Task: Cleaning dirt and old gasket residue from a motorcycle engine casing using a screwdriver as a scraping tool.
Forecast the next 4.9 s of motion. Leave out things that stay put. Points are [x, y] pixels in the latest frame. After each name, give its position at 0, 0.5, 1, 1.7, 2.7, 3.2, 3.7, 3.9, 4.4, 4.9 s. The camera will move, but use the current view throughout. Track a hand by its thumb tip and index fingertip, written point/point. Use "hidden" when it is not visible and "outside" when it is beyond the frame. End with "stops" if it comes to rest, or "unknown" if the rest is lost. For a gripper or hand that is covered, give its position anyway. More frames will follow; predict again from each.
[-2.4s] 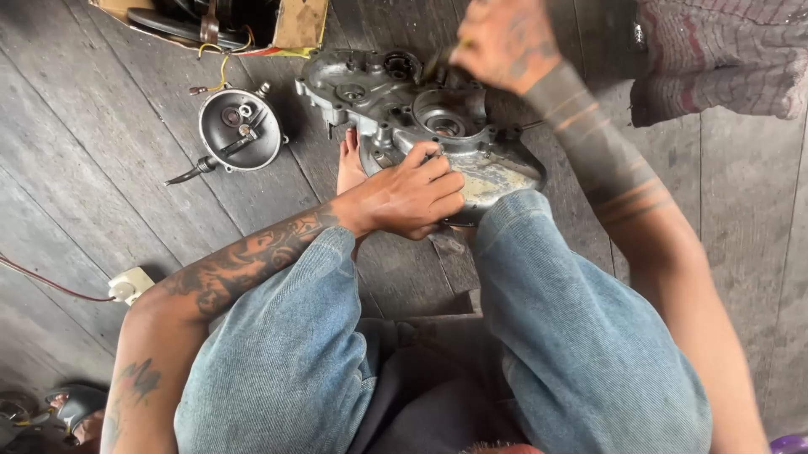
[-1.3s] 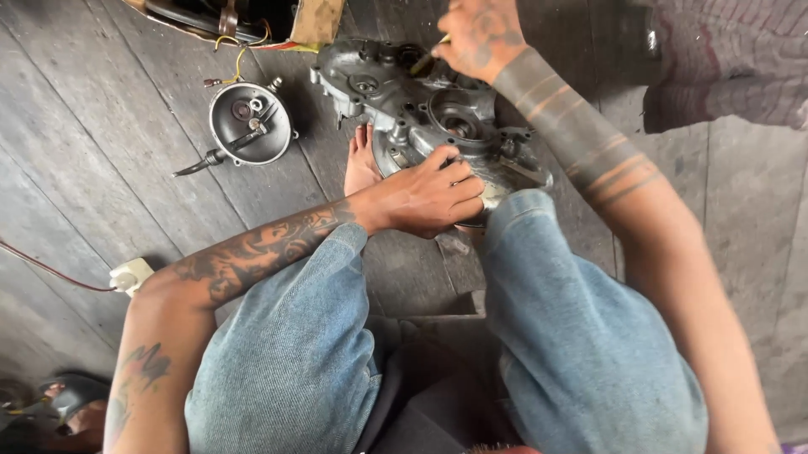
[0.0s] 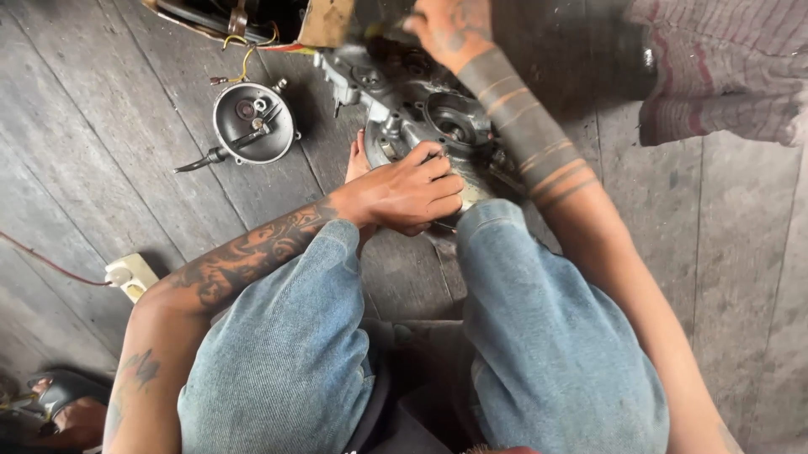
silver metal engine casing: [429, 126] [434, 123] [435, 133] [432, 136] [409, 147] [442, 128] [451, 172] [450, 161] [474, 136] [497, 87]
small yellow-handled brush: [391, 25] [434, 54] [435, 67] [464, 67] [480, 71] [485, 76] [527, 89] [571, 100] [594, 98] [637, 49]
left hand: [440, 205]/[449, 199] [442, 203]/[448, 200] [438, 209]/[441, 210] [441, 211]/[446, 213] [402, 230]/[418, 210] [419, 210]/[435, 184] [419, 212]/[426, 185] [410, 198]/[415, 172] [417, 155]/[422, 124] [432, 96]/[438, 53]
right hand: [404, 34]/[417, 26] [457, 39]/[471, 32] [470, 47]/[483, 44] [482, 62]/[490, 57] [494, 59]/[505, 50] [501, 75]/[512, 54] [562, 85]/[572, 71] [589, 98]/[590, 89] [619, 113]/[615, 107] [662, 68]/[667, 67]

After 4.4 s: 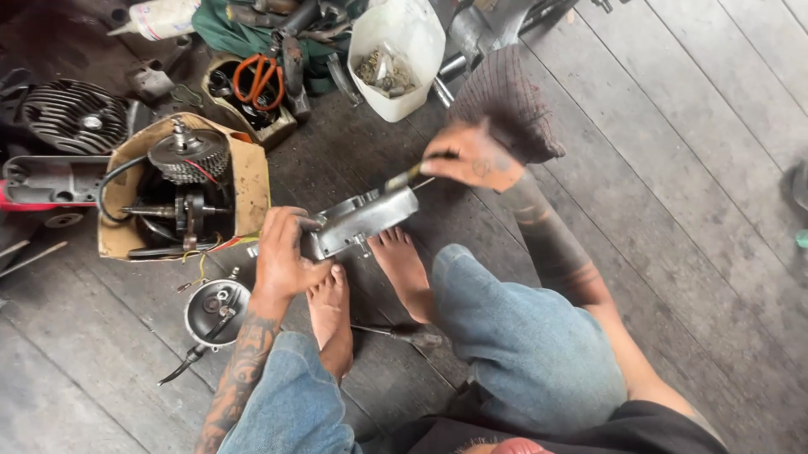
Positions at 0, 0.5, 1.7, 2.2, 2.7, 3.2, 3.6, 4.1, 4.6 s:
silver metal engine casing: [356, 224] [350, 192] [340, 199] [331, 222] [328, 220] [335, 215] [331, 210] [335, 218] [338, 216]
small yellow-handled brush: [409, 174] [421, 143] [365, 166] [340, 199] [327, 210] [366, 179] [393, 157] [390, 174] [390, 176]
left hand: [328, 252]/[318, 230] [317, 213]/[306, 190] [330, 209]/[294, 174] [328, 227]/[284, 189] [327, 228]/[284, 190] [331, 225]/[300, 191] [323, 222]/[299, 195] [327, 226]/[300, 200] [327, 226]/[301, 202]
right hand: [425, 175]/[426, 173] [437, 146]/[443, 144] [384, 151]/[391, 144] [356, 182]/[364, 175] [337, 192]/[345, 182] [383, 172]/[394, 163] [400, 163]/[412, 156] [399, 173]/[409, 166] [403, 172]/[409, 166]

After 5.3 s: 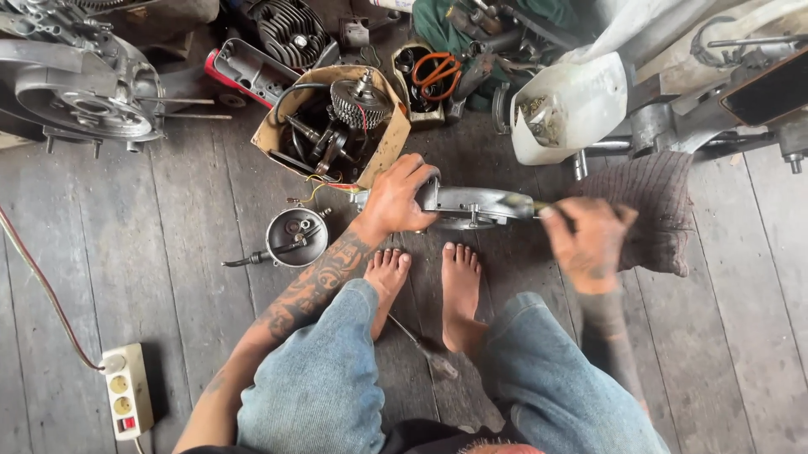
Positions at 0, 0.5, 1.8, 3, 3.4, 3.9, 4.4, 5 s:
silver metal engine casing: [454, 207] [457, 200] [478, 194] [492, 168] stops
small yellow-handled brush: [530, 204] [523, 216] [557, 193] [529, 181] [531, 180] [513, 175] [524, 174] [525, 176]
left hand: [439, 208]/[437, 174] [438, 203]/[439, 171] [447, 191]/[451, 166] [459, 163]/[470, 133] [464, 167]/[476, 137] [460, 161]/[471, 134] [455, 163]/[466, 136] [454, 164]/[464, 135]
right hand: [541, 210]/[548, 210] [536, 214]/[544, 211] [558, 204]/[565, 217] [536, 189]/[542, 192] [539, 185]/[550, 192] [522, 181]/[532, 190] stops

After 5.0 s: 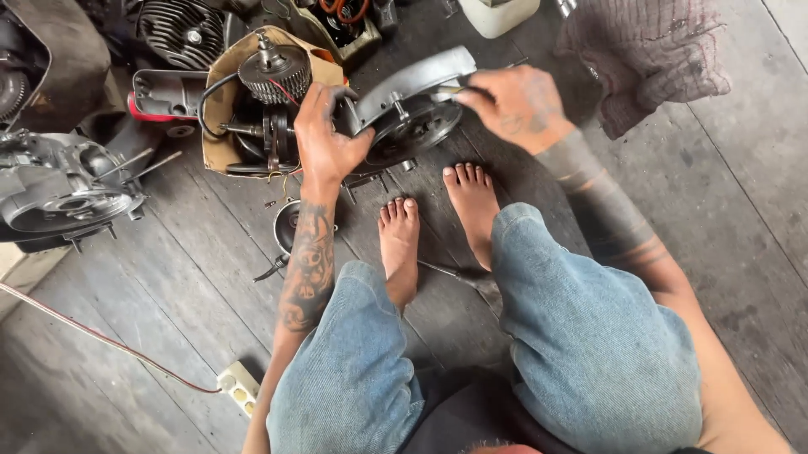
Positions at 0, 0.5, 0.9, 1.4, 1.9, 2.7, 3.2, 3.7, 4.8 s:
silver metal engine casing: [404, 111] [394, 101] [392, 98] [388, 99] [392, 105] [369, 113] [367, 109] [353, 103] [347, 109]
small yellow-handled brush: [452, 91] [498, 64] [490, 59] [452, 102] [419, 142] [405, 117] [379, 104] [400, 113] [355, 94]
left hand: [365, 130]/[352, 96] [354, 111]/[343, 86] [350, 106]/[339, 80] [351, 100]/[336, 79] [345, 101]/[333, 79] [346, 127]/[318, 116] [360, 129]/[327, 131] [322, 132]/[294, 125] [316, 126]/[294, 126]
right hand: [457, 100]/[474, 98] [515, 76]/[535, 83] [508, 70]/[525, 74] [470, 126]/[473, 126] [435, 152]/[439, 161] [434, 150]/[416, 111] [409, 135]/[382, 95] [432, 140]/[400, 109] [393, 131]/[364, 97]

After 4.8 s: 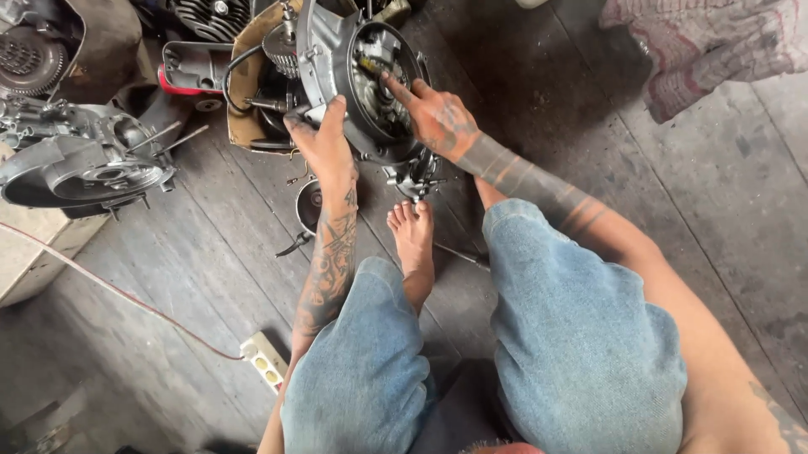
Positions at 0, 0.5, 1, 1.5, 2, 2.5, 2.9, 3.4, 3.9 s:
silver metal engine casing: [369, 86] [369, 86] [364, 77] [364, 84] [361, 81] [369, 87] [373, 92] [366, 98] [380, 102]
small yellow-handled brush: [377, 69] [372, 78] [370, 62] [372, 69] [370, 69] [401, 85] [400, 97] [405, 101] [416, 90]
left hand: [336, 103]/[315, 102] [337, 101]/[317, 100] [339, 94]/[315, 94] [335, 97]/[312, 96] [334, 97]/[308, 100] [320, 81]/[287, 102] [324, 41]/[303, 8] [315, 32]/[311, 3] [333, 50]/[311, 9]
right hand: [416, 109]/[386, 73] [410, 115]/[376, 74] [410, 104]/[377, 67] [412, 106]/[381, 69] [410, 111]/[380, 72] [431, 118]/[411, 89] [436, 131]/[412, 105] [439, 134]/[417, 109] [446, 129]/[428, 98]

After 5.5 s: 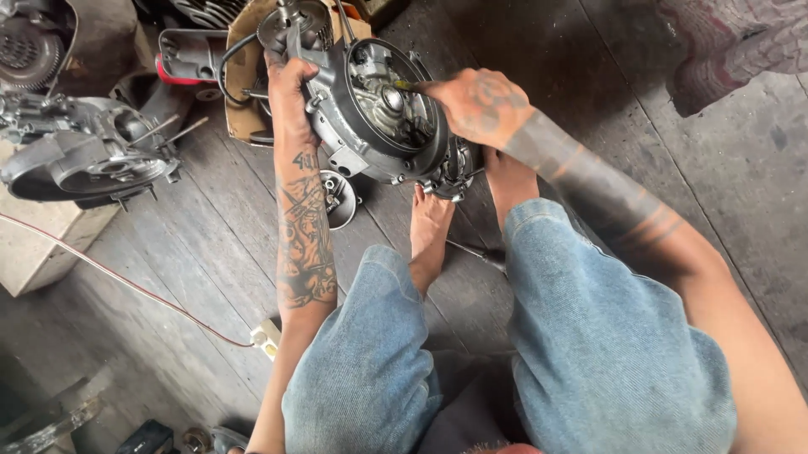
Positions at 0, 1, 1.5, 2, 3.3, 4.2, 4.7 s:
small yellow-handled brush: [408, 86] [386, 80] [403, 76] [521, 48] [569, 104] stops
black-handled flat screwdriver: [480, 253] [480, 253] [480, 253] [480, 253] [649, 211] [426, 95] [428, 92]
left hand: [308, 65]/[298, 31] [318, 54]/[310, 19] [318, 55]/[312, 24] [318, 64]/[318, 40] [317, 62]/[292, 31] [313, 60]/[293, 33] [315, 58]/[284, 35]
right hand: [438, 112]/[422, 98] [433, 112]/[395, 81] [433, 106]/[407, 80] [534, 79]/[538, 55] [504, 163]/[506, 144] [466, 118]/[446, 96] [470, 114]/[448, 93]

